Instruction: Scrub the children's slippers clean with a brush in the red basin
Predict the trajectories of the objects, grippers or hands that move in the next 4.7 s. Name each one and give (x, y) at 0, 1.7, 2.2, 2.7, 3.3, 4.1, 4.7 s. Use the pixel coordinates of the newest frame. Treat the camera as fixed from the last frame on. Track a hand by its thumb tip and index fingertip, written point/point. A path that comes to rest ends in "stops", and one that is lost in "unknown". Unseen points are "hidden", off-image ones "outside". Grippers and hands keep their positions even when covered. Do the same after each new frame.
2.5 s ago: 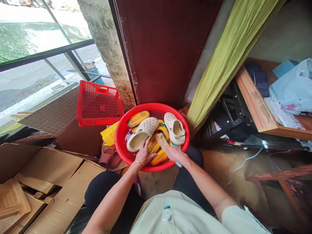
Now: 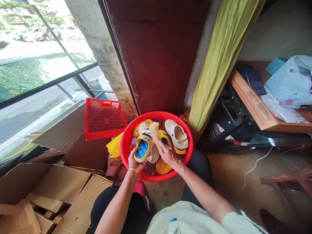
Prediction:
scrub brush with light blue handle: (158, 140) (159, 163) (168, 157) (174, 153) (175, 152) (162, 153) (160, 146)
yellow slipper with blue insole: (143, 147) (144, 140) (138, 139) (132, 138) (133, 144) stops
yellow child's slipper: (165, 138) (165, 138) (165, 138) (165, 138) (165, 137) (154, 142) (148, 144)
right hand: (158, 152)/(156, 144) (161, 169)/(156, 162) (168, 162)/(163, 156) (171, 153)/(169, 150) (172, 152)/(169, 148) (162, 159)/(159, 151) (161, 154)/(158, 147)

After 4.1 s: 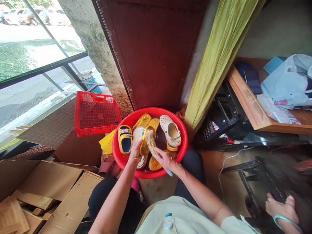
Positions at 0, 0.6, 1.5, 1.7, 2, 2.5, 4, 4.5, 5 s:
scrub brush with light blue handle: (156, 151) (154, 144) (149, 146) (156, 137) (157, 137) (156, 138) (150, 146) (148, 154) (144, 152)
yellow child's slipper: (145, 141) (141, 143) (142, 140) (144, 145) (144, 145) (141, 146) (140, 142) stops
left hand: (142, 139)/(144, 139) (139, 141)/(142, 140) (146, 155)/(147, 156) (148, 155)/(150, 155) (146, 156)/(148, 153) (142, 151)/(144, 151) (139, 147)/(141, 146) (143, 157)/(143, 151) (135, 146)/(138, 144)
right hand: (156, 156)/(153, 148) (155, 152)/(153, 144) (152, 150)/(147, 145) (156, 145)/(152, 140) (157, 143)/(154, 138) (158, 143)/(155, 137) (152, 156)/(149, 148) (151, 157)/(148, 149) (151, 157)/(147, 150)

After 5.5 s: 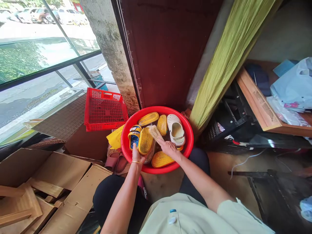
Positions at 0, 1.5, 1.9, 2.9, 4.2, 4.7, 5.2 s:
scrub brush with light blue handle: (159, 138) (163, 135) (166, 136) (175, 137) (174, 137) (151, 138) (153, 137)
yellow child's slipper: (145, 140) (139, 135) (136, 130) (144, 137) hidden hidden hidden
yellow slipper with teal insole: (162, 125) (162, 125) (162, 125) (167, 121) (157, 114) (154, 132) (151, 134)
left hand: (134, 143)/(141, 140) (133, 141)/(133, 136) (141, 144)/(140, 135) (164, 129)/(162, 126) (152, 119)/(152, 120) (145, 144)/(146, 144) (144, 146)/(146, 141)
right hand: (159, 148)/(155, 141) (168, 142)/(164, 136) (171, 144)/(168, 137) (174, 137)/(174, 133) (172, 138)/(173, 135) (161, 147)/(155, 141) (160, 148)/(155, 141)

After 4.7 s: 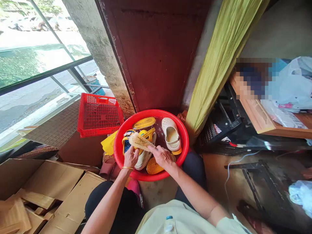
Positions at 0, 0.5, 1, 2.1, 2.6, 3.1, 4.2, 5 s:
scrub brush with light blue handle: (145, 144) (148, 143) (139, 143) (143, 143) (136, 148) (155, 146) (142, 151) (140, 157)
yellow slipper with teal insole: (145, 138) (144, 140) (142, 143) (136, 142) (137, 140) hidden (128, 142) (129, 141)
left hand: (139, 150)/(140, 149) (138, 152)/(141, 146) (137, 154)/(140, 148) (128, 146)/(133, 146) (129, 147)/(132, 147) unknown
right hand: (155, 153)/(149, 147) (155, 153)/(149, 146) (155, 148)/(147, 142) (153, 151)/(148, 145) (152, 153)/(144, 147) (165, 150)/(158, 147) (147, 161)/(147, 154) (144, 168)/(144, 171)

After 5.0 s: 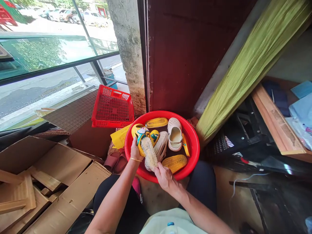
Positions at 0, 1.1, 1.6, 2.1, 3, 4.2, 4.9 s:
scrub brush with light blue handle: (151, 156) (172, 149) (171, 150) (159, 150) hidden (181, 141) (180, 140)
yellow slipper with teal insole: (141, 138) (149, 141) (150, 140) (152, 138) (149, 138) (148, 141) (148, 141)
yellow slipper with textured sole: (174, 163) (174, 163) (174, 163) (174, 163) (174, 163) (183, 152) (176, 143)
left hand: (137, 136)/(146, 136) (148, 139)/(147, 138) (145, 137)/(146, 138) (153, 138)/(154, 140) (148, 142)/(140, 134) (165, 166)/(168, 150) (158, 148)/(156, 143)
right hand: (154, 168)/(153, 171) (180, 163)/(175, 149) (172, 158)/(171, 149) (169, 161)/(161, 152) unknown

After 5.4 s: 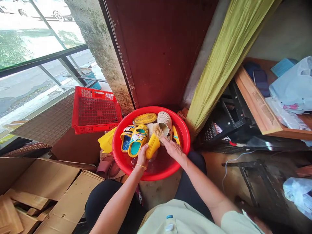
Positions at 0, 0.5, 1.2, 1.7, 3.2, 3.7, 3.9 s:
scrub brush with light blue handle: (162, 136) (153, 144) (169, 137) (162, 138) (166, 138) (161, 137) (152, 151)
left hand: (148, 146)/(148, 144) (147, 147)/(147, 145) (155, 155)/(148, 140) (152, 160)/(144, 152) (152, 156)/(148, 153) (147, 154)/(144, 145) (146, 154)/(146, 146)
right hand: (166, 146)/(161, 138) (162, 152)/(156, 144) (170, 146)/(167, 138) (165, 147)/(162, 139) (169, 146)/(167, 138) (163, 148)/(160, 140) (160, 161)/(154, 152)

